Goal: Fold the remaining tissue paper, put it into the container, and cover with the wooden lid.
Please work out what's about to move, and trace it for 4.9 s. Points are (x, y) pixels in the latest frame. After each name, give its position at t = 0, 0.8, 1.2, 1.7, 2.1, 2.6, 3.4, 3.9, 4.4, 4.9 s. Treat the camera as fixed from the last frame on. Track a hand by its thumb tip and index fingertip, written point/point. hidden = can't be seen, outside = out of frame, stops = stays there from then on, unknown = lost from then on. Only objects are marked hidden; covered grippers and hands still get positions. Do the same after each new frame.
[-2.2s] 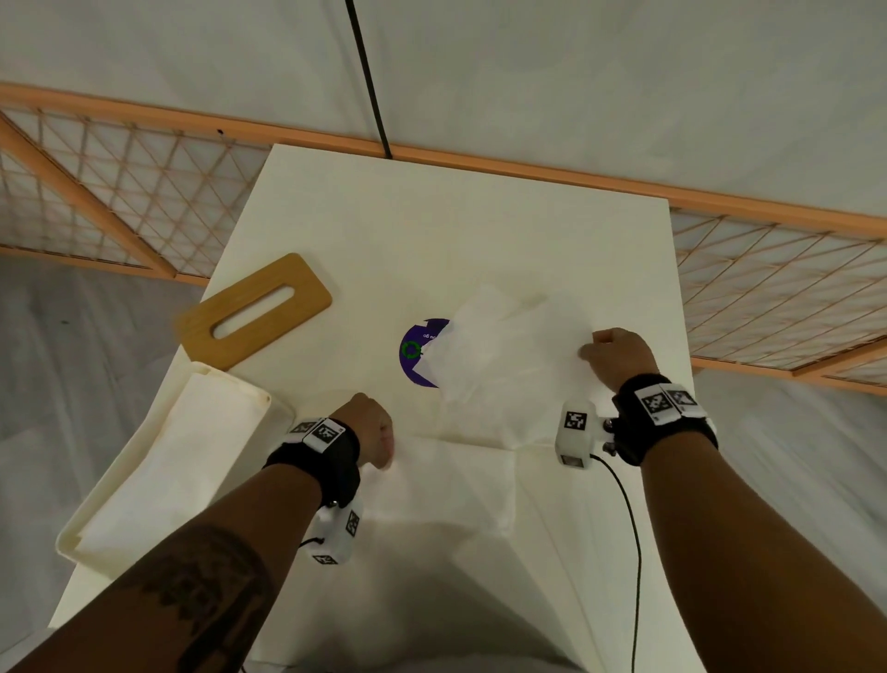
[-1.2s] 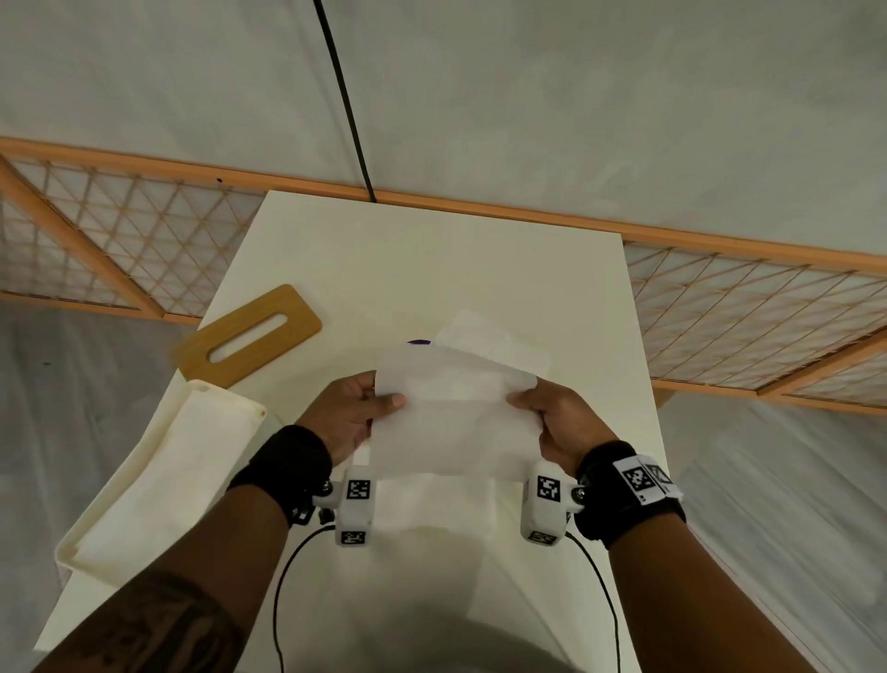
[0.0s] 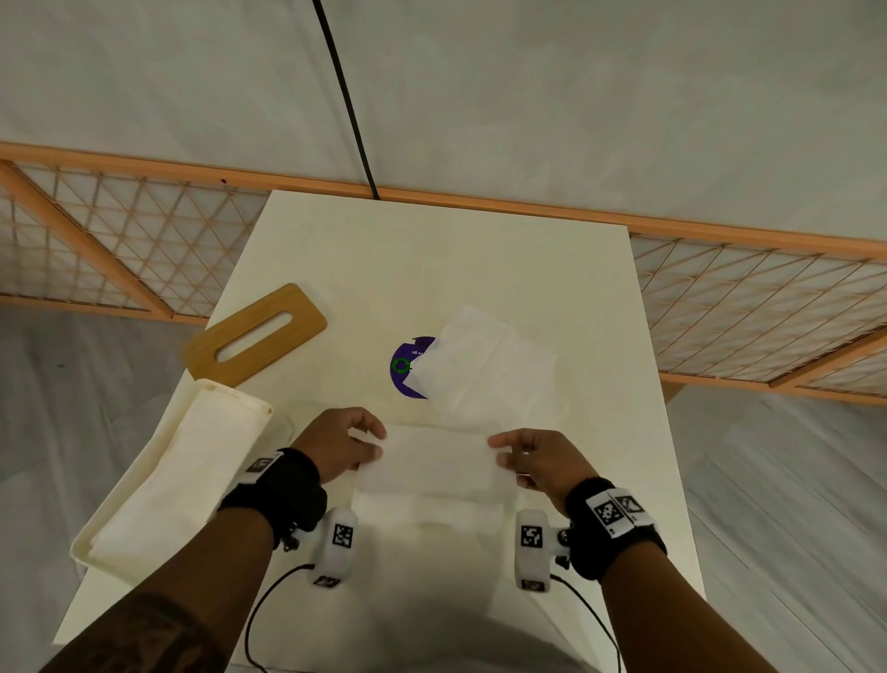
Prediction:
white tissue sheet: (485, 366) (485, 366) (485, 366) (469, 336) (474, 342) (483, 349) (504, 333) (476, 386) (445, 432) (433, 481)
left hand: (378, 452)/(380, 443) (370, 477)/(377, 461) (375, 476)/(379, 458) (373, 477)/(378, 459) (433, 402)/(418, 401) (448, 364)/(440, 355) (446, 329)/(478, 367) (403, 368)/(414, 356) (360, 414)/(384, 405) (379, 478)/(367, 469)
right hand: (498, 460)/(491, 449) (520, 445)/(508, 445) (499, 347)/(514, 322) (518, 337)/(524, 336) (517, 319)/(523, 305) (521, 330)/(530, 329) (534, 324)/(513, 325) (530, 379)/(509, 365) (528, 423)/(496, 410) (493, 476)/(486, 465)

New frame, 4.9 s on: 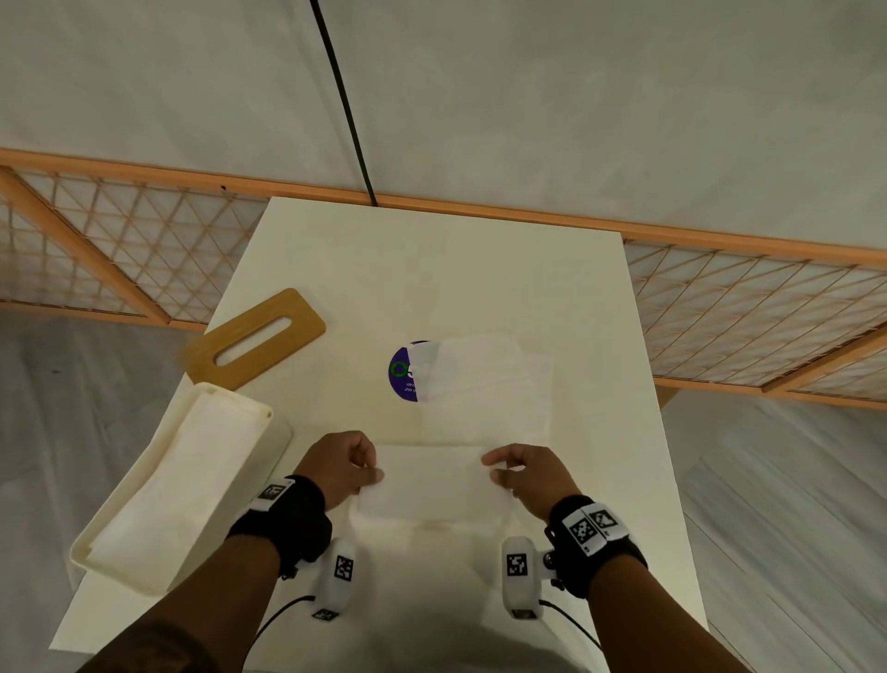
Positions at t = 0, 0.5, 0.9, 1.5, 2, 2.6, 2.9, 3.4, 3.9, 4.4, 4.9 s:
white tissue sheet: (474, 386) (474, 386) (465, 373) (471, 376) (470, 355) (443, 397) (436, 423) (435, 459) (426, 485) stops
white tissue sheet: hidden hidden hidden hidden hidden (497, 368) (497, 368) (497, 368) (497, 368) (497, 368) (474, 376)
left hand: (378, 480)/(366, 472) (381, 485)/(374, 474) (383, 476)/(369, 469) (434, 387)/(422, 391) (428, 357)/(430, 347) (396, 384)/(403, 369) (375, 397)/(391, 403) (382, 432)/(392, 427) (377, 480)/(381, 465) (388, 459)/(376, 448) (426, 362)/(437, 373)
right hand: (491, 478)/(484, 467) (512, 398)/(515, 399) (516, 376)/(532, 367) (515, 386)/(528, 373) (518, 366)/(513, 368) (492, 417)/(479, 406) (520, 427)/(507, 426) (492, 443)/(484, 433) (486, 473)/(481, 474) (537, 410)/(547, 418) (522, 392)/(515, 380)

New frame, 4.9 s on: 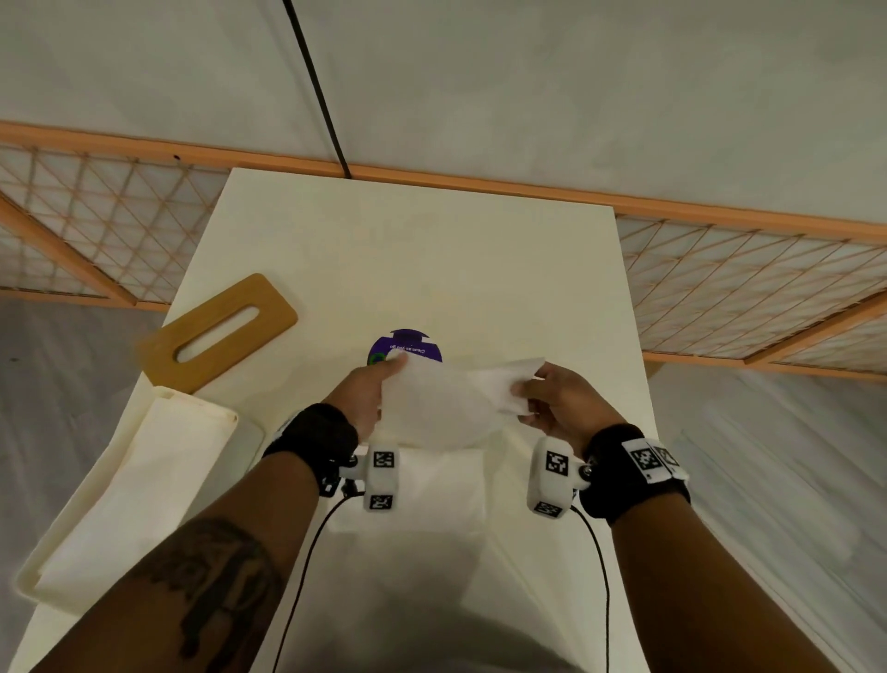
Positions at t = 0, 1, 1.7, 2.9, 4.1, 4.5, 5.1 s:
white tissue sheet: (455, 400) (428, 430) (416, 442) hidden hidden hidden hidden
stack of folded white tissues: (427, 494) (427, 494) (427, 494) (446, 491) (385, 421) (150, 451) (131, 501)
white rectangular container: (136, 497) (136, 497) (136, 497) (136, 497) (136, 497) (136, 497) (47, 542)
left hand: (406, 358)/(418, 368) (364, 380)/(378, 362) (341, 394)/(371, 395) (415, 496)/(416, 453) (378, 429)/(366, 353) (131, 459)/(93, 374) (90, 541)/(87, 503)
right hand: (509, 389)/(502, 375) (499, 397)/(496, 382) (518, 398)/(490, 394) (483, 463)/(502, 459) (408, 416)/(381, 371) (176, 440)/(176, 380) (141, 471)/(153, 422)

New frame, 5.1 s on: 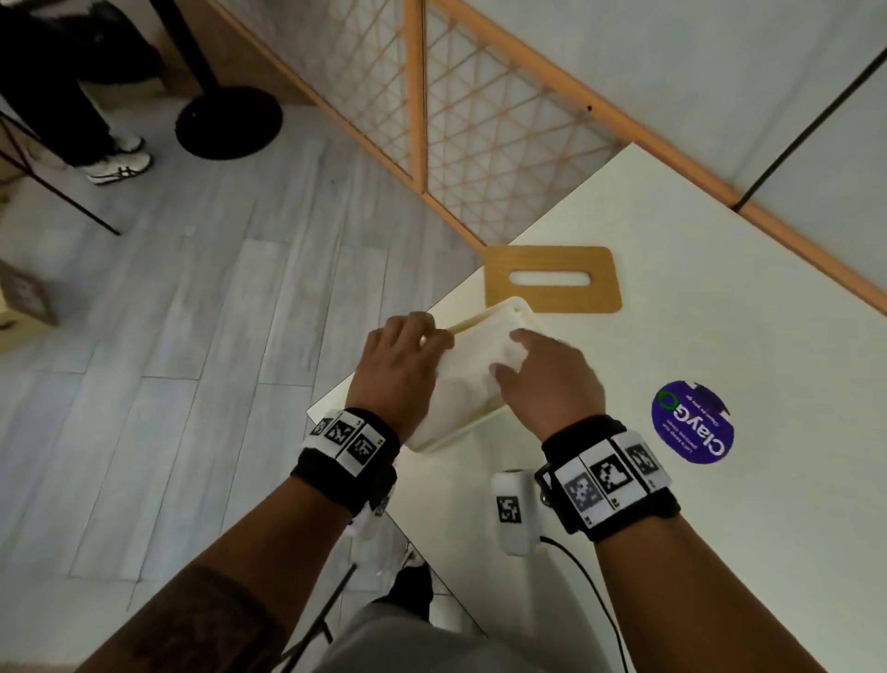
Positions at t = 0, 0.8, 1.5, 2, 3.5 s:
stack of folded white tissues: (468, 372) (710, 433) (722, 440) stops
white rectangular container: (468, 377) (802, 462) outside outside outside
slotted wooden lid: (550, 279) (550, 279) (550, 279) (545, 291) (734, 443)
left hand: (427, 377)/(444, 351) (642, 425)/(667, 406) (717, 443)/(690, 424) (539, 333)/(538, 287) (660, 489)/(720, 364)
right hand: (497, 359)/(515, 326) (749, 509)/(753, 488) (803, 512)/(792, 469) (821, 521)/(856, 499) (805, 466)/(841, 444)

